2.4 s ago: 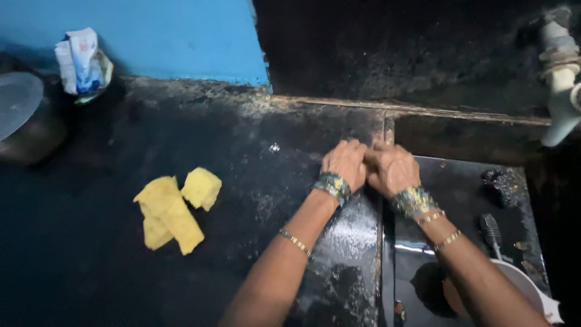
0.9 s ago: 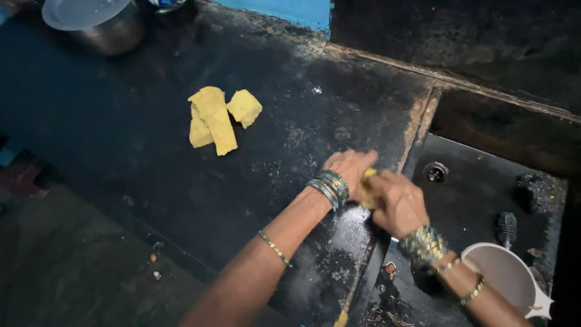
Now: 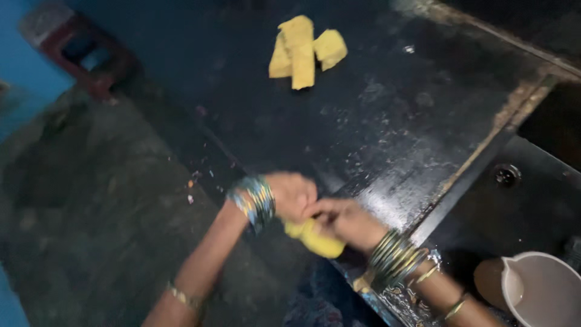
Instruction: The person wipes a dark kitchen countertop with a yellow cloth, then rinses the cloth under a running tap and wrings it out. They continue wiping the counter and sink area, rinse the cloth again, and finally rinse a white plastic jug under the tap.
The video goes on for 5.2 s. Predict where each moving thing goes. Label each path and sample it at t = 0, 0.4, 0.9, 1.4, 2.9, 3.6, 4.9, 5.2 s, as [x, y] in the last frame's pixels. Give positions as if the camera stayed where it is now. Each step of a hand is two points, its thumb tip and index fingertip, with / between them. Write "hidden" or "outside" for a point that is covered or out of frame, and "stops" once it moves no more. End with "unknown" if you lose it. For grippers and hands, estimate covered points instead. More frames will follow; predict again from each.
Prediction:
yellow sponge cloth: [315, 237] [352, 144] [280, 123] [320, 191] [400, 176] [466, 134] [436, 45] [415, 8]
left hand: [311, 211]/[309, 206] [335, 151]/[341, 126] [275, 138]/[269, 126] [317, 217]/[312, 199] [396, 172]/[384, 156] [459, 122]/[469, 111] [421, 39]/[428, 7] [360, 29]/outside
right hand: [321, 225]/[309, 212] [363, 148]/[356, 131] [289, 138]/[273, 126] [331, 206]/[321, 201] [403, 155]/[401, 138] [478, 118]/[483, 101] [443, 42]/[450, 20] [414, 27]/outside

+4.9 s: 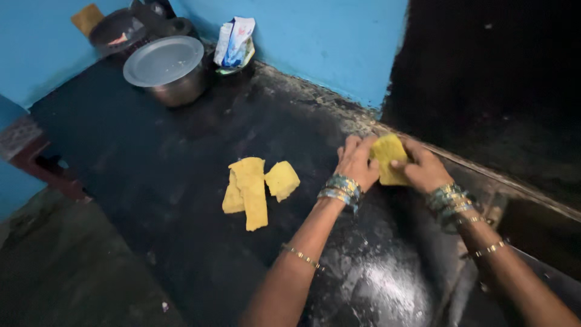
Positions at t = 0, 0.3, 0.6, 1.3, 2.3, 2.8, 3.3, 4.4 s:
yellow sponge cloth: [390, 159] [367, 132] [372, 131] stops
bunch of yellow sponge pieces: [255, 190] [255, 190] [252, 195] [316, 130] [351, 135] stops
left hand: [375, 163]/[376, 137] [320, 153]/[307, 125] [262, 184]/[224, 166] [346, 161]/[322, 128] outside outside [562, 243]/[536, 244] [568, 251]/[572, 281]
right hand: [395, 165]/[398, 144] [367, 154]/[366, 130] [271, 214]/[268, 171] [416, 189]/[408, 170] outside outside/[536, 306] [577, 292]/[571, 251] outside

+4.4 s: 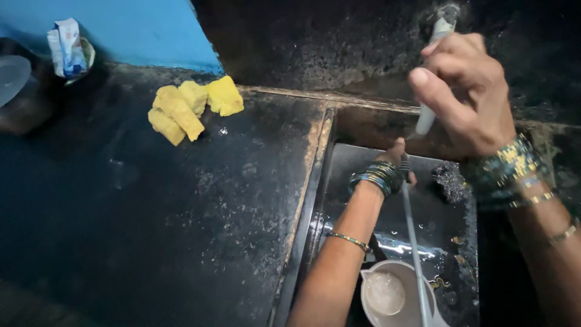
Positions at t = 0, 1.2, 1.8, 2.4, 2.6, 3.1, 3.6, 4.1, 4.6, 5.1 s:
long grey bottle brush: [412, 236] [406, 236] [404, 238] [403, 241] [403, 240] [393, 245] [397, 242] [403, 243] [412, 237] [408, 190]
left hand: [399, 136]/[406, 157] [376, 156]/[376, 149] [389, 149]/[403, 162] [377, 170]/[390, 178] [375, 169]/[386, 180] [375, 171]/[387, 180] [371, 173]/[382, 177] [378, 174]/[387, 180] [370, 154]/[383, 166] [376, 136]/[392, 145]
right hand: [419, 82]/[427, 86] [390, 160]/[385, 153] [392, 155]/[391, 168] [385, 164]/[382, 175] [384, 162]/[377, 177] [385, 167]/[381, 175] [382, 176]/[386, 165] [386, 158]/[381, 175] [379, 165]/[390, 156] [385, 152]/[387, 141]

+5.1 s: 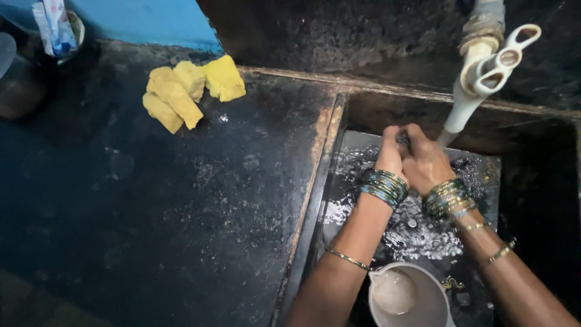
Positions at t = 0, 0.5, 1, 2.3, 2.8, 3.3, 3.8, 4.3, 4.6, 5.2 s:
long grey bottle brush: [427, 195] [436, 208] [435, 190] [423, 212] [431, 218] [421, 196] [423, 170] [429, 183] [412, 166] [415, 172]
left hand: [392, 128]/[409, 139] [407, 141]/[404, 143] [395, 124]/[396, 134] [392, 134]/[400, 155] [406, 148]/[399, 155] [408, 128]/[400, 143] [411, 80]/[407, 92] [410, 98]/[412, 109] [392, 86]/[395, 98] [392, 96]/[394, 107]
right hand: [401, 150]/[405, 138] [391, 154]/[390, 152] [412, 171]/[408, 148] [409, 200]/[405, 185] [418, 197]/[422, 172] [394, 184]/[409, 164] [416, 197]/[419, 192] [412, 178]/[413, 163] [402, 172]/[407, 166] [412, 205]/[423, 199]

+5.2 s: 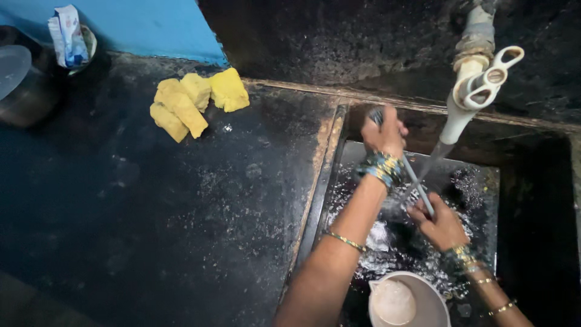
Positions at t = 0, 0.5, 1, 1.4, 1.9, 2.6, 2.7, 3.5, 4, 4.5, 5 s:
long grey bottle brush: [415, 180] [429, 201] [425, 210] [427, 225] [440, 228] hidden hidden [484, 195] hidden hidden hidden
white plastic tap handle: [495, 76] [495, 76] [495, 76] [495, 76] [495, 76] [495, 76] [501, 77] [505, 56] [483, 70] [487, 76] [501, 71]
left hand: [391, 107]/[394, 117] [410, 123]/[402, 122] [404, 140]/[415, 161] [382, 153]/[403, 154] [405, 158]/[423, 166] [437, 89]/[430, 85] [459, 74]/[460, 61] [489, 64]/[521, 42] [526, 54]/[506, 76] [539, 64]/[513, 72] [433, 183]/[428, 170]
right hand: [412, 213]/[423, 207] [400, 179]/[419, 144] [415, 202]/[434, 167] [397, 172]/[393, 149] [410, 170]/[404, 176] [416, 154]/[415, 149] [419, 146]/[418, 137] [429, 115]/[427, 113] [426, 139]/[428, 123] [424, 140]/[429, 128] [424, 189]/[433, 173]

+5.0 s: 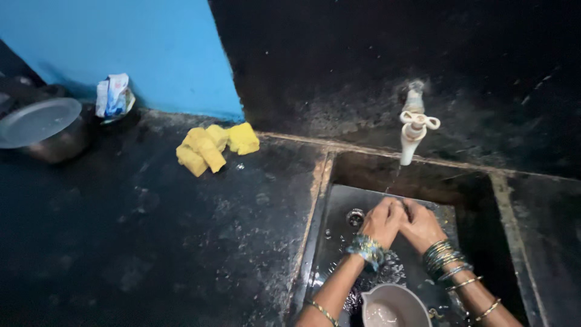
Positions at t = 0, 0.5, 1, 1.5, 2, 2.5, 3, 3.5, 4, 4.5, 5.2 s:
long grey bottle brush: hidden hidden hidden hidden [416, 274] [430, 234] outside outside outside outside hidden
left hand: [398, 201]/[395, 194] [396, 189]/[393, 192] [388, 190]/[389, 190] [383, 194]/[382, 194] [369, 192]/[367, 189] [326, 205]/[327, 202] [452, 192]/[444, 187] [578, 192]/[557, 182] [578, 199]/[550, 184] [560, 197]/[539, 171] [364, 288]/[359, 269]
right hand: [394, 210]/[400, 200] [389, 200]/[385, 190] [384, 200]/[383, 192] [379, 207]/[380, 194] [378, 228]/[390, 181] [421, 240]/[404, 222] [570, 219]/[542, 195] outside outside outside [392, 299]/[382, 267]

